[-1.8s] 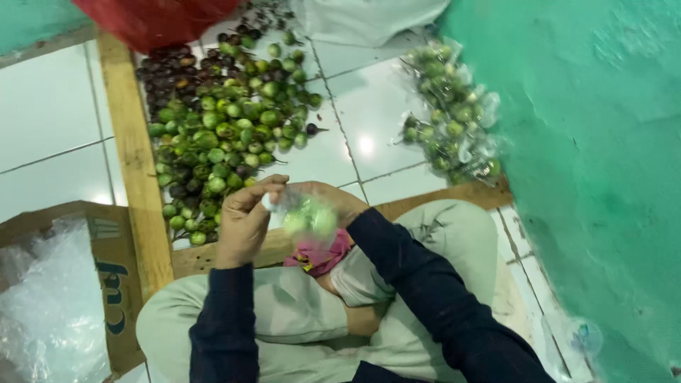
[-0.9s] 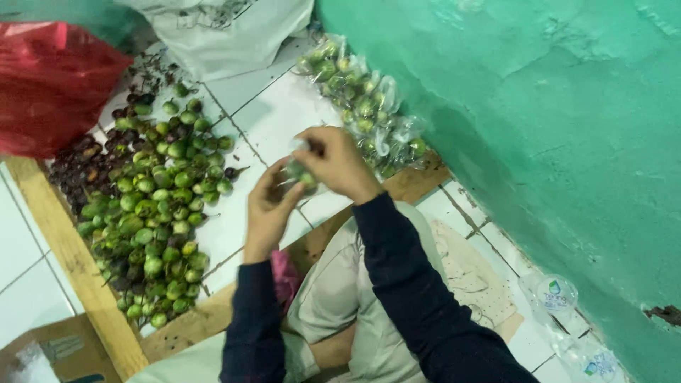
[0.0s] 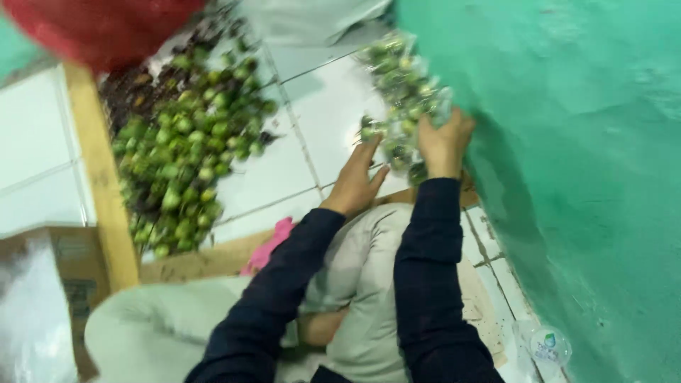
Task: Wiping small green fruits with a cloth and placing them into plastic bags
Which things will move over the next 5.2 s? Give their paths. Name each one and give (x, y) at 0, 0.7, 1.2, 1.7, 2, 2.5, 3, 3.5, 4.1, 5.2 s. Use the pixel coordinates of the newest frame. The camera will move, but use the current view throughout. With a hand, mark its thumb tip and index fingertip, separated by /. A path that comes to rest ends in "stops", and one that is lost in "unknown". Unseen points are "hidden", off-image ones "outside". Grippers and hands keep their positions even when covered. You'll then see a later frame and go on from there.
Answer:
pink cloth: (268, 247) (252, 259) (249, 255) (246, 251) (249, 251) (224, 266) (215, 223) (215, 222) (249, 196) (239, 212)
left hand: (386, 166)/(381, 132) (267, 244)/(266, 241) (248, 242)/(250, 242) (254, 246)/(255, 247) (256, 236)/(251, 224) (205, 243)/(217, 250) (202, 200)/(205, 204) (242, 208)/(240, 201) (233, 206)/(212, 211) (254, 210)/(244, 196)
right hand: (424, 117)/(452, 112) (250, 225)/(275, 218) (267, 218)/(275, 210) (268, 212)/(271, 204) (263, 204)/(264, 196) (271, 200)/(264, 197) (267, 191)/(259, 191) (243, 216)/(250, 216) (260, 182)/(266, 188) (258, 189)/(258, 193)

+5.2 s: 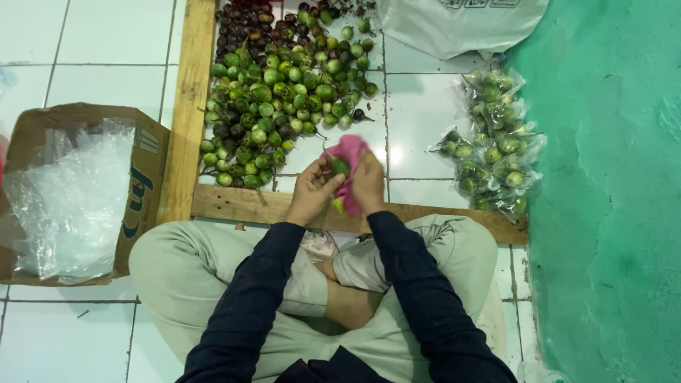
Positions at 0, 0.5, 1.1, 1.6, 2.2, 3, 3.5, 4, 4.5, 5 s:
pink cloth: (349, 170) (341, 167) (344, 173) (357, 160) (339, 165) (345, 163) (350, 164) (347, 166) (348, 162) (378, 155)
small round green fruit: (338, 166) (413, 53) stops
dark green fruit with a stem: hidden hidden (324, 179) (337, 170) (323, 164) hidden hidden (330, 168) (342, 194) (353, 188)
left hand: (344, 176)/(338, 160) (342, 176)/(340, 163) (344, 177)/(344, 166) (354, 175)/(348, 164) (334, 166)/(331, 159) (337, 166)/(335, 156) (342, 170)/(340, 160) (336, 172)/(337, 172) (348, 206)/(345, 185) (353, 207)/(351, 189)
right hand: (360, 159)/(350, 163) (340, 160)/(336, 161) (344, 162)/(338, 167) (361, 150)/(356, 159) (337, 159)/(333, 166) (346, 154)/(341, 161) (353, 155)/(350, 172) (350, 159)/(346, 165) (344, 164)/(346, 166) (378, 143)/(377, 149)

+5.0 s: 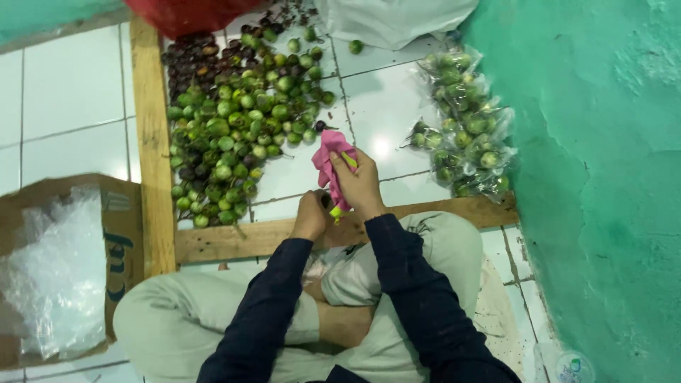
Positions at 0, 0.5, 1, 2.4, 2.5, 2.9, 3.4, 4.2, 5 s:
pink cloth: (333, 166) (369, 144) (373, 141) (303, 202) (308, 197) (300, 196) (308, 177) (292, 193) (328, 167)
small round green fruit: (355, 47) (355, 47) (360, 46) hidden hidden hidden (283, 187) hidden (297, 203)
left hand: (332, 216)/(328, 199) (348, 103)/(343, 92) (352, 56)/(354, 44) (301, 217)/(285, 176) (301, 212)/(285, 172) (307, 205)/(299, 184) (298, 195)/(287, 178) (289, 192)/(291, 182) (304, 202)/(298, 197)
right hand: (329, 154)/(331, 160) (388, 142)/(376, 141) (396, 135)/(378, 130) (299, 193)/(302, 200) (300, 183)/(300, 192) (286, 198)/(293, 189) (306, 165)/(299, 171) (284, 192)/(293, 195) (324, 154)/(323, 158)

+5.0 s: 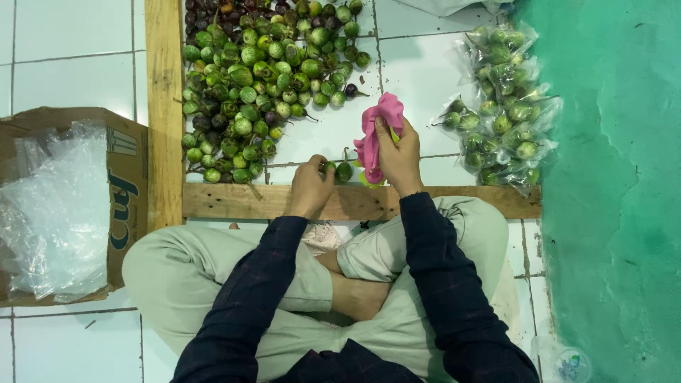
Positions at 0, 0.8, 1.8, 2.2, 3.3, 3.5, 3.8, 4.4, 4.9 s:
pink cloth: (378, 134) (382, 134) (375, 131) (367, 136) (346, 135) (356, 134) (362, 124) (347, 134) (341, 133)
striped green fruit with a stem: hidden hidden hidden (261, 122) (332, 152) (351, 147) (351, 149) (335, 150) hidden
left hand: (333, 169)/(326, 163) (312, 139)/(301, 126) (268, 92)/(248, 82) (286, 122)/(274, 111) (348, 162)/(347, 148) (343, 145)/(343, 139) (346, 153)/(351, 137) (342, 148)/(337, 136) (342, 151)/(339, 135)
right hand: (377, 118)/(373, 123) (393, 107)/(384, 115) (397, 103)/(380, 108) (384, 109)/(358, 113) (341, 130)/(336, 132) (362, 118)/(356, 140) (360, 117)/(354, 122) (344, 129)/(339, 140) (342, 132)/(339, 132)

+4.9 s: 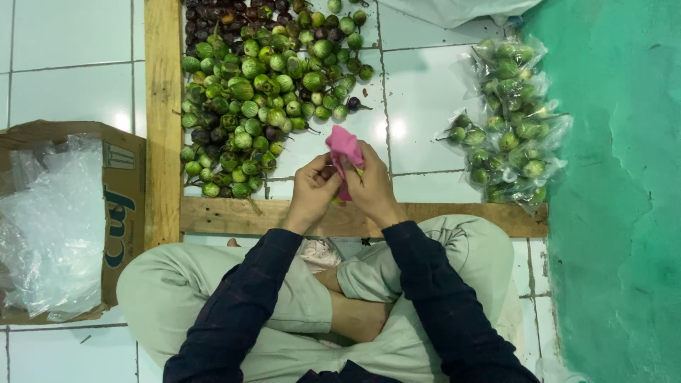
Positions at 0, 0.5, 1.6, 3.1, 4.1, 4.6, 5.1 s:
pink cloth: (344, 154) (354, 152) (358, 150) (348, 153) (363, 147) stops
left hand: (344, 170)/(341, 153) (346, 167)/(334, 156) (347, 168)/(349, 162) (342, 166)/(343, 146) (351, 169)/(346, 138) (346, 166)/(346, 146) (350, 168)/(353, 151)
right hand: (345, 153)/(342, 152) (354, 150)/(341, 161) (361, 144)/(354, 151) (349, 153)/(346, 152) (364, 142)/(356, 147) stops

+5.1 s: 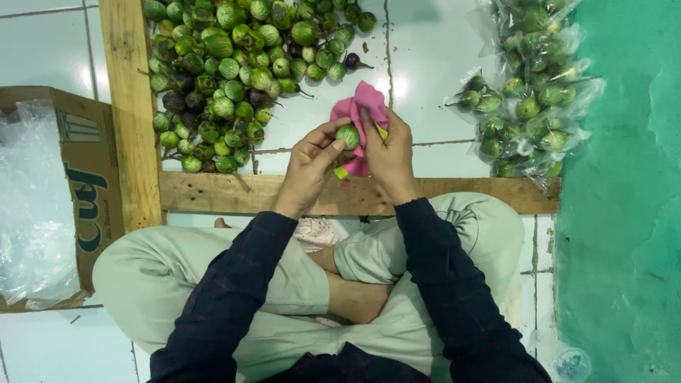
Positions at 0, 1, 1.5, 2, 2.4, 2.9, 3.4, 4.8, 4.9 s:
pink cloth: (360, 121) (369, 116) (352, 122) (350, 123) (360, 120) (347, 127) (345, 127) (391, 109) (392, 109)
striped green fruit with a stem: (347, 137) (341, 141) (337, 138) (335, 139) (341, 140) (334, 158) (331, 157) stops
left hand: (344, 142)/(348, 121) (338, 141)/(332, 116) (327, 136)/(330, 121) (333, 138)/(335, 128) (336, 136)/(342, 130) (346, 161)/(345, 150) (343, 157)/(341, 147) (336, 156)/(331, 135) (338, 158)/(333, 136)
right hand: (359, 109)/(352, 114) (381, 106)/(368, 124) (351, 121)/(344, 122) (352, 126)/(356, 135) (362, 120)/(366, 132) (346, 136)/(352, 139) (346, 140)/(350, 139) (401, 94)/(394, 103) (400, 95)/(392, 105)

